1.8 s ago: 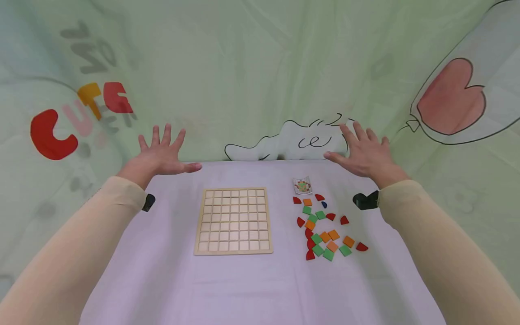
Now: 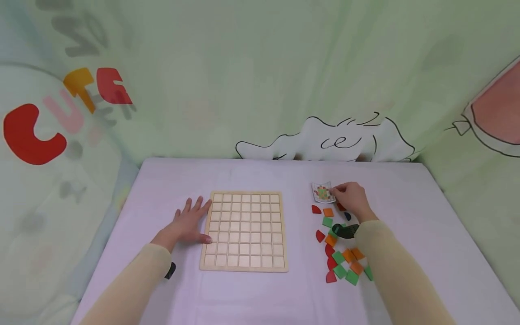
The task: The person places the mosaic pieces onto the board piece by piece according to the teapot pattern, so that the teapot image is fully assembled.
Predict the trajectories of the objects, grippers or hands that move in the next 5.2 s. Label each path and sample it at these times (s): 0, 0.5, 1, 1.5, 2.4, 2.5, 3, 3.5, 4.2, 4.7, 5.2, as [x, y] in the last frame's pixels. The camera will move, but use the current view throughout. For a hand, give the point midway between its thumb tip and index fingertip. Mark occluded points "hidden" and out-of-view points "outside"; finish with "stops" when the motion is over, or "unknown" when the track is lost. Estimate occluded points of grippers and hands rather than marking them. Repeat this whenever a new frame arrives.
teapot pattern card: [323, 193] [322, 196] [305, 204] [296, 206] stops
blue semicircle tile: [348, 216] [348, 216] [348, 216] [348, 216] [348, 216] [348, 216] [348, 216] [347, 215] [347, 214] [337, 206] [300, 197]
right hand: [344, 191] [343, 194] [327, 201] [318, 203] [330, 201] [339, 200] [361, 213] [361, 217] [360, 216] [351, 207] [315, 199]

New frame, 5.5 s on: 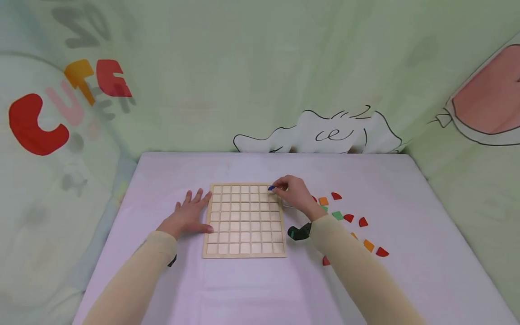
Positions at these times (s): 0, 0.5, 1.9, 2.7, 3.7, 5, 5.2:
blue semicircle tile: [271, 188] [250, 188] [245, 191] stops
right hand: [286, 189] [264, 189] [258, 189] [301, 190] [343, 196] [323, 212] [325, 220]

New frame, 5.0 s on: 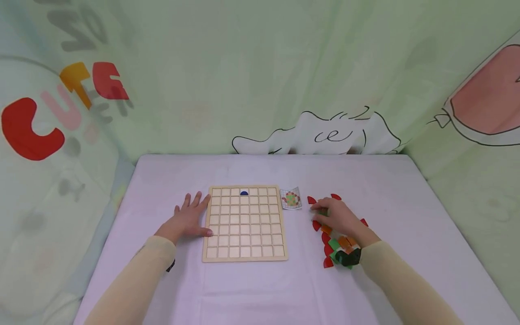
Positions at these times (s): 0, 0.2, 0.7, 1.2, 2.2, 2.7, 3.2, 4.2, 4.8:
red quarter-circle tile: [316, 226] [316, 226] [315, 223] [314, 223] [259, 205] [241, 200] [234, 200] stops
right hand: [323, 213] [325, 222] [324, 223] [324, 222] [271, 204] [253, 200] [248, 200] [250, 196] [302, 189]

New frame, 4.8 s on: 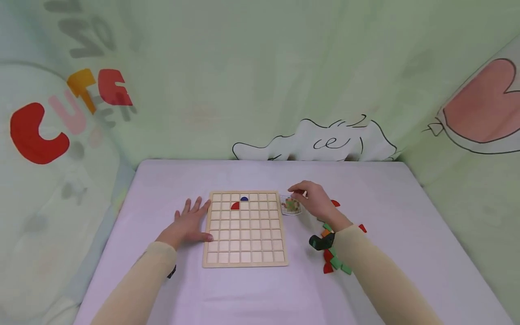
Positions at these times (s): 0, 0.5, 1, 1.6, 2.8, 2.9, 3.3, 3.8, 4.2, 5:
orange square tile: [322, 208] [322, 208] [322, 208] [323, 207] [280, 201] [273, 204] [255, 205] [249, 205] stops
right hand: [302, 194] [337, 204] [335, 208] [337, 208] [295, 202] [288, 203] [269, 204] [263, 204] stops

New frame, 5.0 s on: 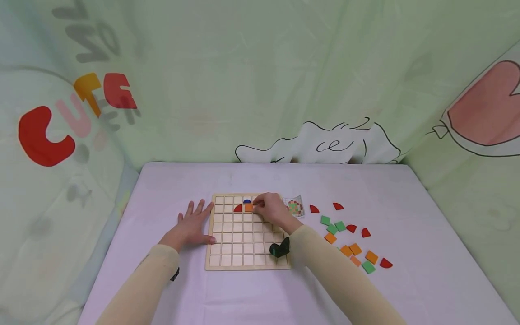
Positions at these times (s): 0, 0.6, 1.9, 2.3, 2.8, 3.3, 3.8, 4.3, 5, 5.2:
red quarter-circle tile: [338, 207] [338, 207] [338, 207] [338, 207] [337, 206] [334, 203] [306, 196] [274, 200] [260, 206] [259, 207]
right hand: [264, 207] [265, 208] [332, 197] [349, 202] [349, 206] [343, 204] [316, 197] [285, 200] [269, 207] [268, 207]

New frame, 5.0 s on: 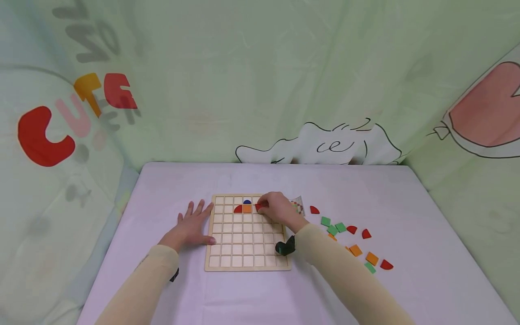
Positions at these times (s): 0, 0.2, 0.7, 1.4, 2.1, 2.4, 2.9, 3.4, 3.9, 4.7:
right hand: [269, 208] [268, 208] [269, 209] [270, 207] [286, 201] [315, 197] [347, 208] [337, 223] stops

